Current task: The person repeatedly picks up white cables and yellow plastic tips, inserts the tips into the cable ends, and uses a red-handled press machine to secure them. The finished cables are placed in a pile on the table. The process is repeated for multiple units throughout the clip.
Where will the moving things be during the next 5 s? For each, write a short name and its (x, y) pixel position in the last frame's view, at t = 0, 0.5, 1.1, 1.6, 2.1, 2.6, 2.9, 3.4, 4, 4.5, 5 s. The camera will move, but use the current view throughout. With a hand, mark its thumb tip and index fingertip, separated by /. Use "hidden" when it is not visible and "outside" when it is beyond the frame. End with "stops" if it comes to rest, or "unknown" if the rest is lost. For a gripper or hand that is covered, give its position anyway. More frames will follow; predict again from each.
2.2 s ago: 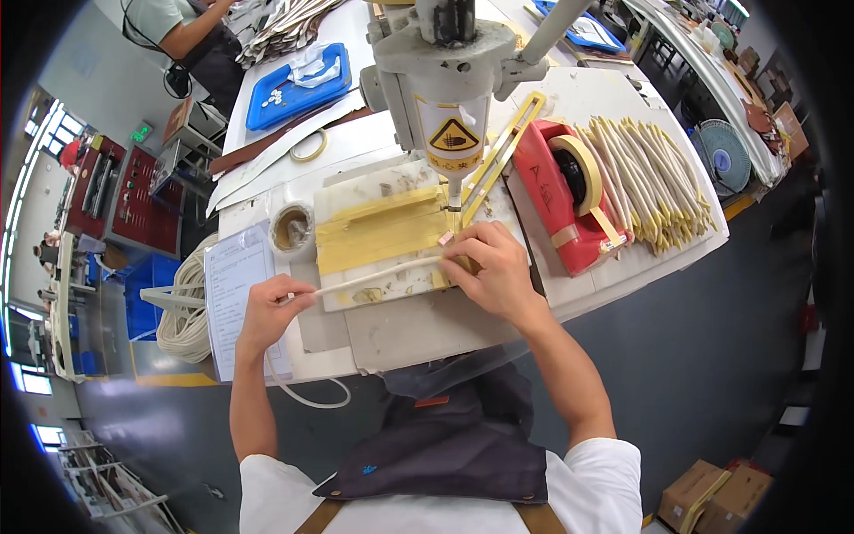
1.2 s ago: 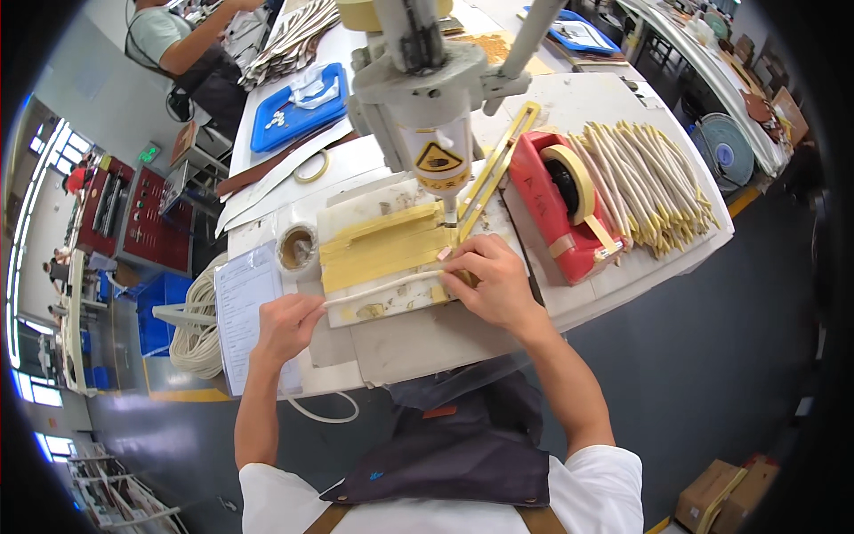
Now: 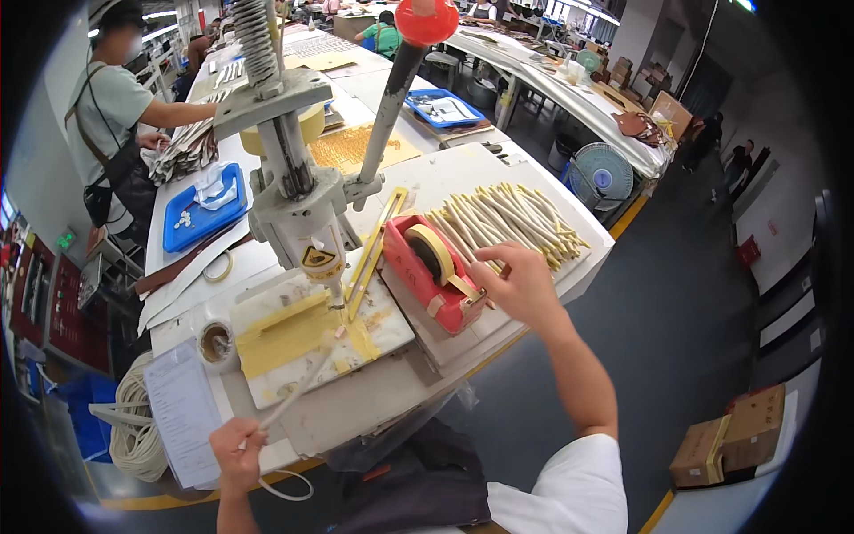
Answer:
long white cord: (294, 395) (366, 394) (394, 354) (426, 364) (432, 370) (414, 354) (413, 353) (426, 379) (429, 364) (468, 399) (461, 412)
strip of yellow masking tape: hidden (465, 285) (474, 297) (416, 428) (392, 418) (363, 422) (369, 438) (375, 440) (416, 439) (425, 427) (412, 428)
left hand: (262, 431)/(262, 431) (327, 434)/(332, 432) (347, 413)/(350, 410) (384, 417)/(381, 405) (382, 425)/(383, 409) (358, 429)/(362, 420) (347, 425)/(350, 438) (382, 442)/(371, 431) (409, 437)/(424, 457) (405, 437)/(396, 415) (404, 444)/(395, 424)
right hand: (476, 266)/(479, 259) (466, 274)/(467, 283) (483, 308)/(492, 319) (416, 429)/(433, 422) (400, 420)/(414, 417) (377, 423)/(398, 419) (382, 442)/(402, 425) (397, 431)/(397, 418) (409, 419)/(395, 381) (430, 421)/(417, 400) (419, 431)/(411, 419)

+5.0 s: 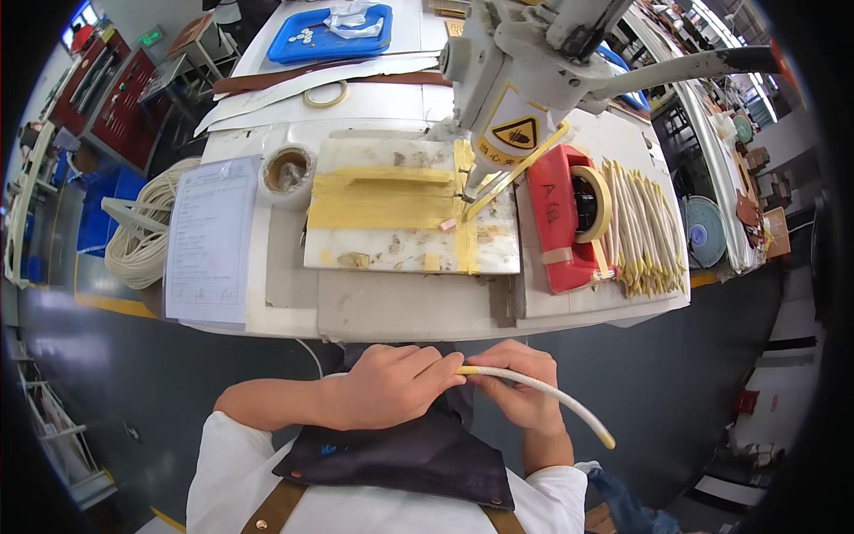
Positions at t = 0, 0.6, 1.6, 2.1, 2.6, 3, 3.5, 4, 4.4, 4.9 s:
long white cord: (527, 380) (539, 386) (462, 334) (384, 279) (367, 247) (379, 236) (427, 232) (474, 254) (499, 249) (501, 235)
strip of yellow masking tape: (468, 370) (475, 391) (415, 349) (340, 280) (319, 246) (328, 241) (402, 246) (467, 270) (498, 265) (501, 245)
left hand: (450, 382)/(456, 358) (463, 384)/(451, 414) (388, 360)/(397, 360) (283, 285)/(278, 277) (294, 256)/(296, 241) (307, 249)/(311, 238) (380, 266)/(386, 254) (440, 303)/(442, 293) (471, 316)/(476, 324) (472, 303)/(472, 304)
right hand: (471, 376)/(473, 361) (476, 382)/(476, 376) (501, 326)/(475, 324) (474, 278)/(473, 265) (445, 258)/(451, 248) (469, 239)/(473, 228) (501, 208)/(517, 182) (517, 202)/(523, 194) (527, 166)/(532, 156) (518, 164)/(526, 147)

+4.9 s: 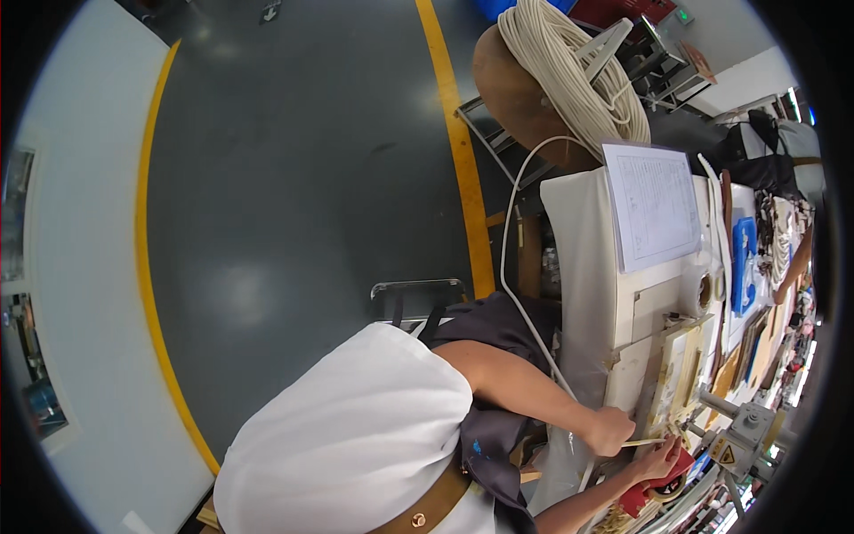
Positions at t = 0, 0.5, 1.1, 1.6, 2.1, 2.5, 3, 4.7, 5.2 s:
long white cord: (640, 442) (633, 431) (657, 417) (657, 411) (658, 409) (659, 407) (660, 408) (660, 413) (659, 415)
strip of yellow masking tape: (632, 443) (626, 426) (654, 414) (657, 413) (659, 414) (659, 410) (661, 412) stops
left hand: (610, 444)/(603, 441) (615, 423)/(616, 420) (646, 404)/(655, 402) (646, 397)/(657, 400) (652, 395)/(662, 398) (654, 396)/(664, 399) (655, 394)/(663, 401) (659, 409)/(662, 410) (649, 408)/(658, 411)
right hand: (674, 436)/(680, 436) (658, 444)/(670, 444) (660, 439)/(673, 437) (662, 432)/(671, 432) (658, 430)/(668, 430) (654, 432)/(668, 429) (659, 429)/(671, 430) stops

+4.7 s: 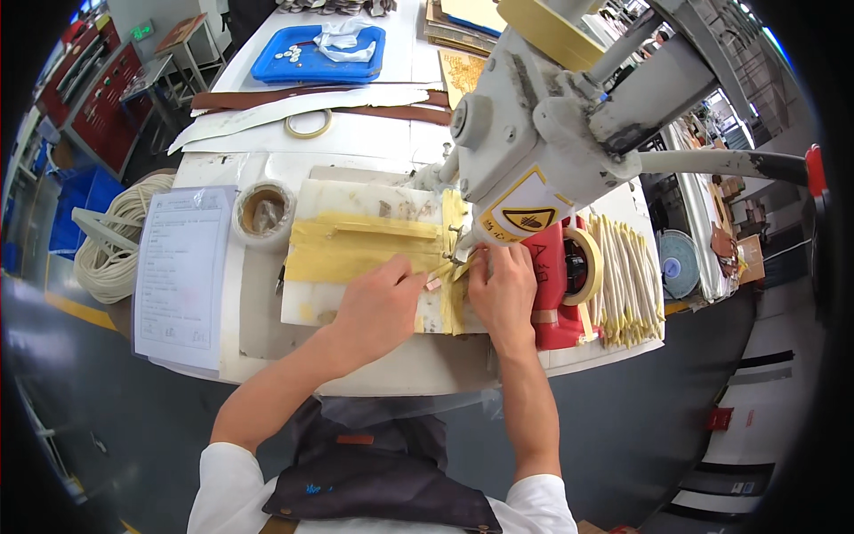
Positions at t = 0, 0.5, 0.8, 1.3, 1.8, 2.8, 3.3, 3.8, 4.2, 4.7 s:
long white cord: (435, 274) (440, 274) (441, 273) (439, 271) (440, 273) (437, 267) (437, 267) (435, 270) (431, 275) (410, 253)
press lever with red knob: (727, 163) (727, 163) (727, 163) (727, 163) (727, 163) (727, 163) (727, 163) (761, 179) (649, 288) (745, 174)
left hand: (417, 290)/(425, 279) (414, 302)/(427, 282) (412, 300)/(434, 280) (409, 299)/(432, 279) (414, 292)/(430, 283) (416, 291)/(430, 281) (418, 286)/(432, 279) (413, 287)/(427, 281) (415, 293)/(429, 283) (407, 269)/(403, 252)
right hand: (485, 254)/(485, 247) (483, 254)/(488, 244) (482, 254)/(486, 243) (480, 254)/(489, 248) (477, 253)/(481, 247) (466, 253)/(483, 239) (467, 253)/(485, 231) unknown

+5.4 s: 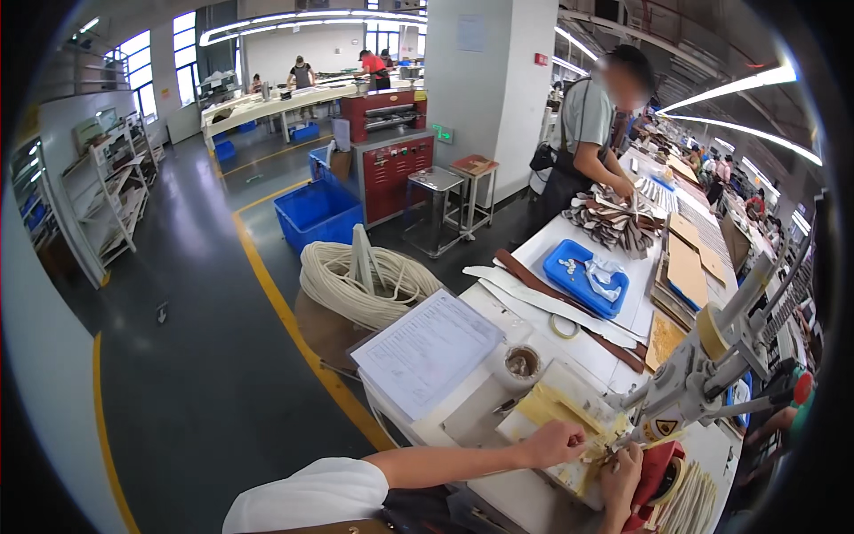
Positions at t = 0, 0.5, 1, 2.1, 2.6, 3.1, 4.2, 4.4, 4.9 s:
long white cord: (594, 439) (585, 434) (548, 485) (555, 497) (558, 500) (561, 500) (527, 495) (503, 502) (530, 428)
short white cord piece with yellow tips: (625, 471) (625, 496) (560, 504) (550, 504) (567, 503) (584, 512) (536, 524) (528, 525) hidden
left hand: (586, 447)/(579, 441) (577, 441)/(571, 437) (541, 492)/(543, 484) (533, 500)/(529, 511) (513, 510)/(508, 522) (498, 499)/(498, 504) (496, 479)/(488, 482) (469, 482)/(472, 479) (484, 395)/(484, 391)
right hand: (611, 465)/(613, 456) (610, 514)/(624, 513) (550, 505)/(564, 498) (588, 489)/(583, 481) (618, 487)/(613, 481) (622, 503)/(624, 494) (552, 524)/(569, 513) (539, 533)/(544, 526) (564, 474)/(572, 471)

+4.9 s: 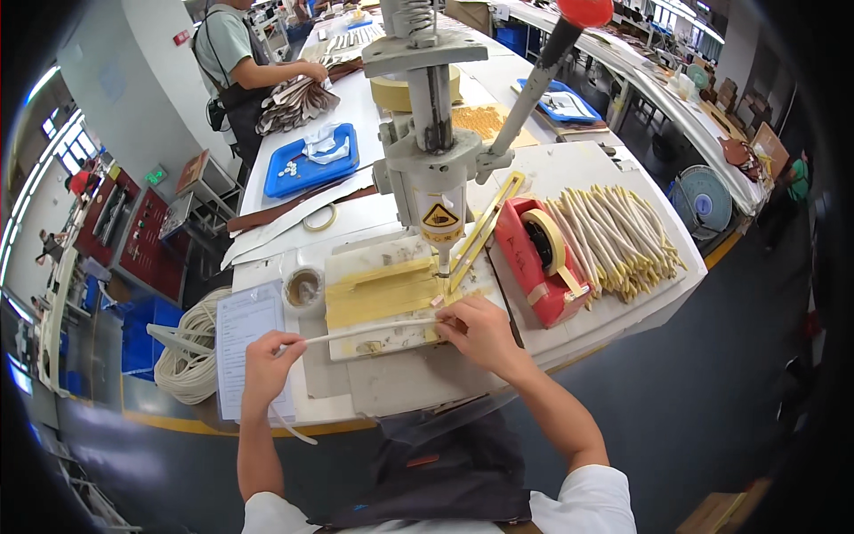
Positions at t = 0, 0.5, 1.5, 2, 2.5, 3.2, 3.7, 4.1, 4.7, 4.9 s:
long white cord: (363, 330) (372, 323) (374, 330) (375, 329) (364, 313) (448, 360) (504, 344) (530, 366) (534, 373) (538, 381)
strip of yellow masking tape: hidden hidden hidden hidden hidden (591, 305) (596, 347) (475, 412) (477, 410) (479, 420)
left hand: (302, 347)/(300, 343) (311, 342)/(310, 334) (322, 349)/(321, 341) (324, 346)/(322, 341) (316, 345)/(315, 342) (385, 405)/(387, 405) (439, 401)/(444, 391) (463, 415)/(468, 399) (465, 418)/(467, 404) (467, 424)/(469, 418)
right hand: (442, 329)/(445, 320) (441, 322)/(441, 314) (446, 321)/(444, 312) (446, 322)/(444, 313) (589, 259)/(589, 244) (594, 291)/(589, 304) (596, 331)/(592, 345) (474, 417)/(485, 416) (476, 417)/(486, 415) (478, 428)/(486, 418)

